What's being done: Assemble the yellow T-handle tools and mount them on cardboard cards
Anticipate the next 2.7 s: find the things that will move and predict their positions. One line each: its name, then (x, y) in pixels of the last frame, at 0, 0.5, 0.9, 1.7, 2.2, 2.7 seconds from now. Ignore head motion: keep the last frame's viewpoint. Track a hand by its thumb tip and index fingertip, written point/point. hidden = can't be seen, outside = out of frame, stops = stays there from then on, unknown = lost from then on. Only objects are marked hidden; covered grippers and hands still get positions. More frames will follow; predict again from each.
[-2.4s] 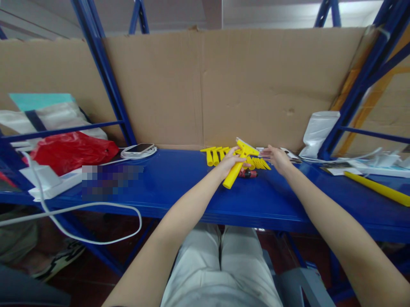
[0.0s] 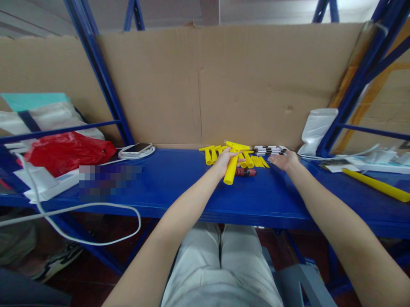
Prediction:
yellow T-handle scraper: (233, 164) (232, 163) (239, 160) stops
gray metal scraper blade: hidden hidden (261, 151) (267, 149) (284, 161) (284, 161)
left hand: (240, 154)/(236, 144) (238, 154)/(235, 139) (238, 166)/(253, 157) (236, 167)/(251, 161) stops
right hand: (281, 148)/(271, 146) (285, 151)/(272, 149) (268, 149)/(262, 147) (266, 151)/(270, 151) (281, 156)/(288, 159) (283, 158)/(289, 158)

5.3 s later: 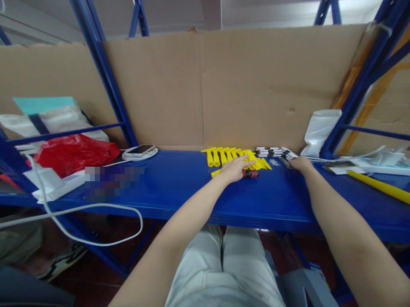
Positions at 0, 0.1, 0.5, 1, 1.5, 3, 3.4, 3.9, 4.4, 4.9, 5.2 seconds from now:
yellow T-handle scraper: (245, 161) (245, 161) (245, 162) (245, 162) (246, 162) (250, 161) (251, 161) (251, 161) (251, 160) (262, 153) (260, 151)
right hand: (288, 160)/(292, 162) (287, 161)/(291, 162) (284, 168)/(288, 164) (285, 165)/(287, 161) (280, 158)/(283, 155) (270, 163)/(268, 162) (268, 162)/(267, 166) (268, 160)/(267, 162) (252, 158)/(247, 155) (278, 146)/(278, 144) (278, 143)/(277, 145)

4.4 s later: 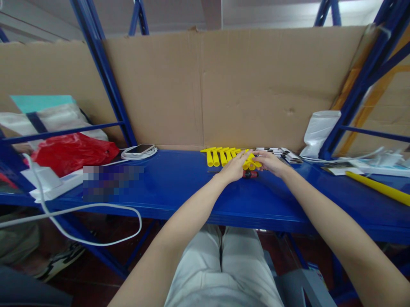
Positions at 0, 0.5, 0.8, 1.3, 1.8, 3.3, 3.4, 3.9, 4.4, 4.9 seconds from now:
yellow T-handle scraper: (250, 160) (261, 153) (260, 152) (224, 148) (217, 150) (210, 155) stops
yellow T-handle scraper: (375, 186) (375, 186) (375, 186) (375, 186) (375, 186) (375, 186) (375, 186) (357, 169) (341, 154) (326, 141)
black and white cardboard card: (341, 169) (341, 169) (341, 169) (341, 169) (341, 169) (341, 169) (341, 169) (341, 169) (326, 153) (304, 129)
left hand: (239, 167)/(253, 150) (241, 166)/(255, 151) (243, 163)/(255, 155) (223, 156)/(228, 146) (220, 157)/(222, 153) (222, 159)/(221, 154) (226, 159)/(227, 154) (230, 161)/(232, 156) (228, 161)/(225, 155) (228, 161)/(225, 154)
right hand: (251, 158)/(246, 155) (277, 146)/(277, 144) (278, 143)/(276, 145) (271, 148)/(270, 148) (266, 151)/(265, 150) (276, 151)/(276, 152) (290, 152)/(290, 154) unknown

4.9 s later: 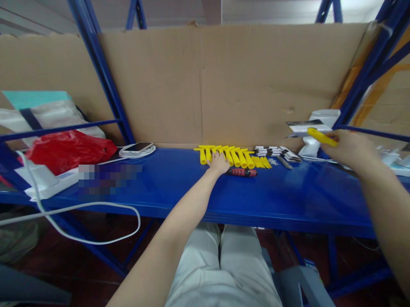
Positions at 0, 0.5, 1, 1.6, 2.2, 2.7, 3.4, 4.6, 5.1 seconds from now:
yellow T-handle scraper: (325, 140) (252, 143) (243, 147) (244, 152) (239, 152) (225, 153) (219, 153) stops
black and white cardboard card: (305, 128) (245, 138) (244, 146) (235, 148) (237, 150) (232, 152) (287, 144) (289, 149) (290, 150)
left hand: (227, 160)/(224, 152) (231, 150)/(230, 142) (244, 147)/(249, 146) (235, 146)/(239, 145) (229, 135)/(239, 140) (209, 134)/(227, 140) (214, 143)/(221, 145) (217, 143)/(222, 146) (218, 144)/(222, 147)
right hand: (320, 145)/(324, 137) (254, 146)/(252, 140) (246, 153)/(250, 141) (248, 151)/(247, 150) (246, 146)/(250, 151) (242, 154)/(241, 154) (293, 149)/(299, 143) (290, 155)/(289, 150) unknown

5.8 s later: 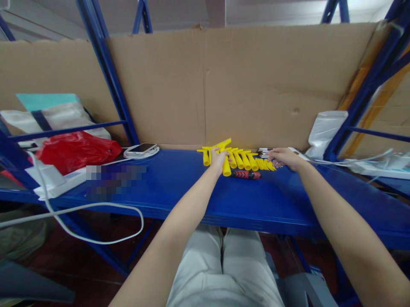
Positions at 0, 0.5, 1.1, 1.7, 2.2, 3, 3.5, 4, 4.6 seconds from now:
red and black screwdriver: (245, 174) (244, 174) (271, 148) (273, 143) (275, 143) (276, 145) (273, 147) stops
left hand: (228, 153)/(220, 147) (232, 154)/(230, 154) (234, 158)/(232, 156) (236, 160)/(234, 157) (237, 159)/(233, 157) (237, 162)/(236, 157) stops
right hand: (264, 156)/(267, 157) (249, 179)/(254, 177) (276, 134)/(279, 140) (284, 130)/(286, 139) (285, 133)/(289, 140) (290, 133)/(284, 137) (282, 134)/(284, 142) unknown

